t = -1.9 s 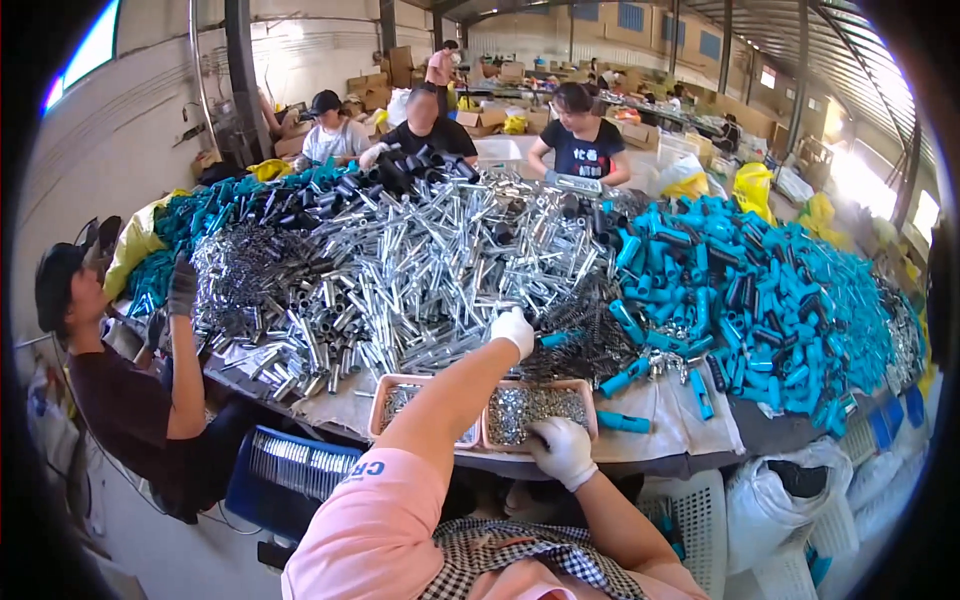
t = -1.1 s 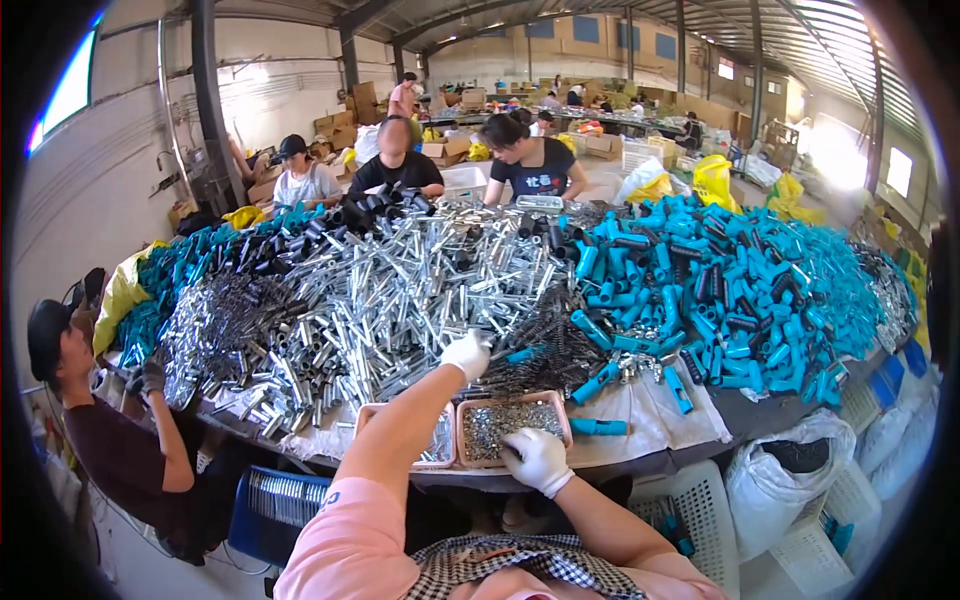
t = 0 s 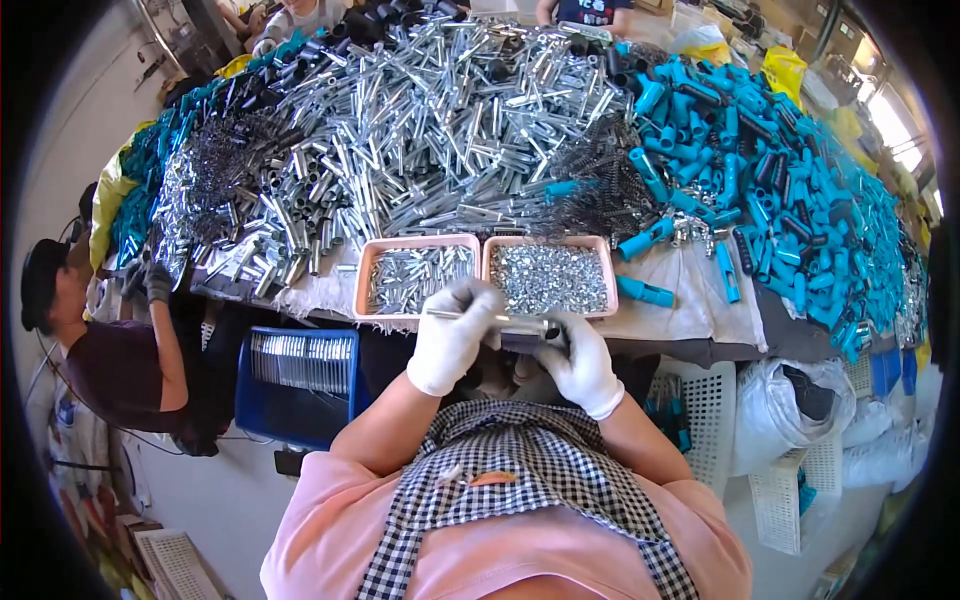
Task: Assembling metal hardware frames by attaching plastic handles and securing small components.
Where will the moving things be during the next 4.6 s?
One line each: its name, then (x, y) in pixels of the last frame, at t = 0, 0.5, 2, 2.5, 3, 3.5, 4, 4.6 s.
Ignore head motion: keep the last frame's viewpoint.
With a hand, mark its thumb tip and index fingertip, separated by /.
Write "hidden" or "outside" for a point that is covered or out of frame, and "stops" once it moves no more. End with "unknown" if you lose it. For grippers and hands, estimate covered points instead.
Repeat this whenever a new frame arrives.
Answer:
silver metal tube assembly: (495, 319) (537, 371) (580, 381) (598, 310) (604, 308) (561, 330) (507, 380) (482, 388)
dark coil spring: hidden hidden (461, 199) (450, 265) (500, 331) hidden hidden hidden
left hand: (496, 297)/(499, 312) (539, 385)/(570, 341) (461, 206)/(446, 199) (468, 272)/(465, 264) (513, 336)/(514, 333) (534, 359)/(540, 344) (505, 407)/(499, 385) (484, 411)/(472, 390)
right hand: (538, 351)/(544, 321) (516, 408)/(516, 364) (588, 338)/(587, 310) (659, 243)/(645, 233) (661, 253)/(654, 222) (616, 291)/(595, 246) (503, 398)/(483, 343) (466, 411)/(446, 350)

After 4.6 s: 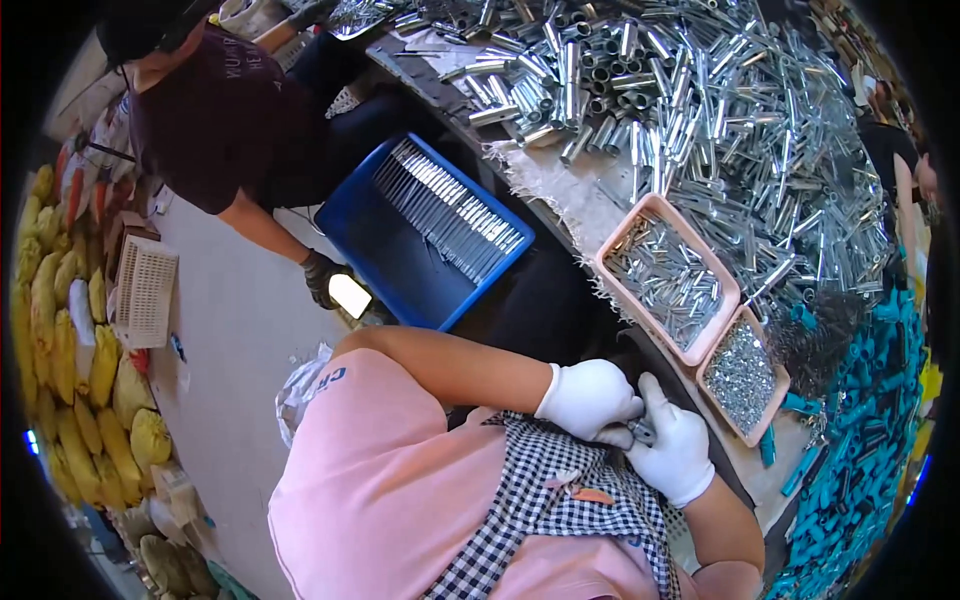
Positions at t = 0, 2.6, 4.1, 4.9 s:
silver metal tube assembly: (639, 429) (696, 443) stops
left hand: (619, 445)/(621, 413) (688, 341)/(688, 323) (679, 347)/(679, 365) (693, 383)/(692, 400)
right hand: (609, 435)/(647, 374) (683, 462)/(700, 449) (681, 458)/(707, 449) (679, 462)/(708, 455)

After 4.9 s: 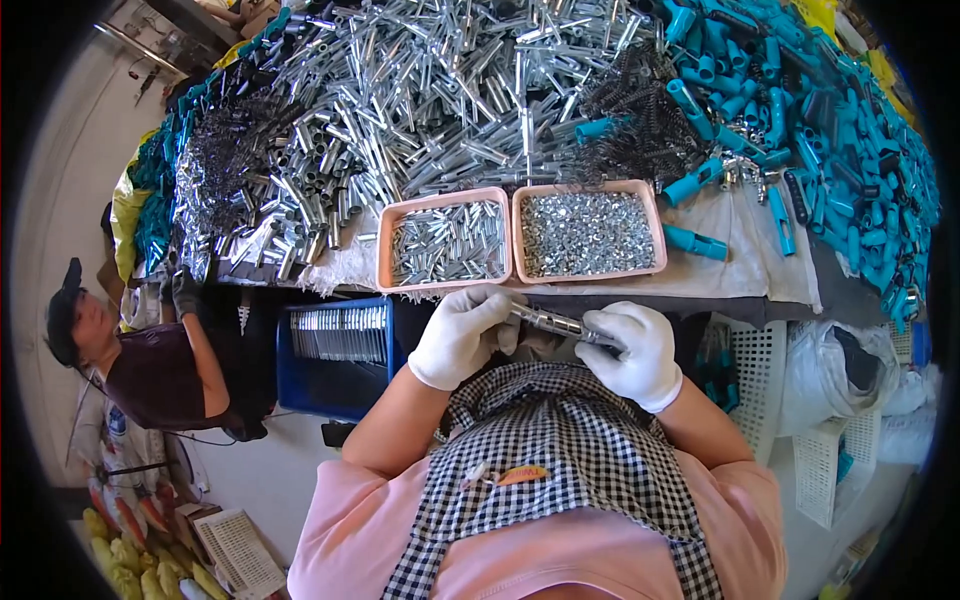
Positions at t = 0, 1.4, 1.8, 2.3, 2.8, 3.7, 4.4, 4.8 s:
silver metal tube assembly: (564, 325) (616, 312) (608, 310) (616, 310) (618, 316) (613, 317) (610, 327) (603, 332)
left hand: (497, 292)/(517, 301) (603, 268)/(588, 276) (583, 271)/(588, 277) (594, 259)/(587, 276) (590, 262)/(599, 279) (587, 263)/(588, 273) (579, 269)/(584, 281) (566, 276)/(570, 281)
right hand: (584, 349)/(592, 322) (633, 333)/(623, 329) (626, 325)/(614, 328) (631, 331)/(606, 291) (644, 333)/(602, 301) (634, 338)/(597, 305) (624, 346)/(592, 310) (623, 361)/(589, 312)

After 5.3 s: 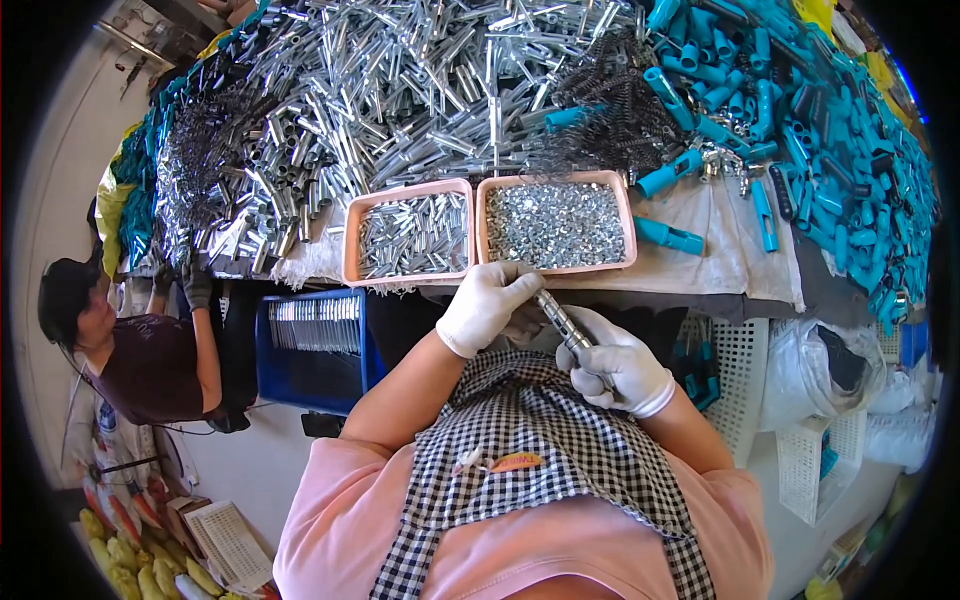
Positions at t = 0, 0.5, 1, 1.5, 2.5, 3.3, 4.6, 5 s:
silver metal tube assembly: (569, 330) (572, 338) (578, 334) (558, 326) (592, 286) hidden (532, 329) (552, 342)
teal plastic handle: (669, 237) (669, 237) (669, 237) (669, 237) (669, 237) (700, 226) (431, 312) (478, 338)
left hand: (534, 278)/(539, 292) (537, 280)/(541, 290) (543, 280)/(543, 288) (519, 275)/(522, 285) (553, 249)/(553, 267) (668, 238)/(664, 227) (424, 334)/(416, 294) (465, 362)/(463, 324)
right hand: (586, 363)/(556, 310) (582, 354)/(556, 317) (587, 348)/(562, 311) (567, 334)/(540, 305) (603, 304)/(602, 277) (718, 309)/(730, 283) (546, 351)/(550, 320) (528, 369)/(538, 333)

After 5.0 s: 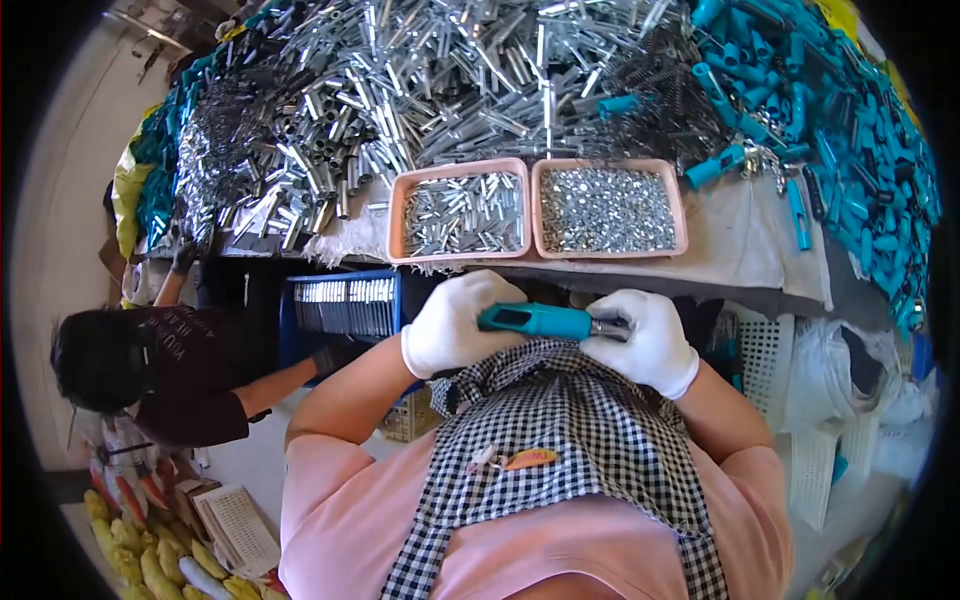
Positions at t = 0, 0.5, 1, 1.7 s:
teal plastic handle: (535, 319) (580, 319) (583, 299) (583, 339)
left hand: (518, 345)/(520, 305) (547, 310)/(555, 284) (489, 201)/(490, 185) (572, 352)/(561, 318)
right hand: (583, 353)/(593, 318) (577, 348)/(583, 318) (586, 326)/(604, 311) (578, 361)/(597, 338)

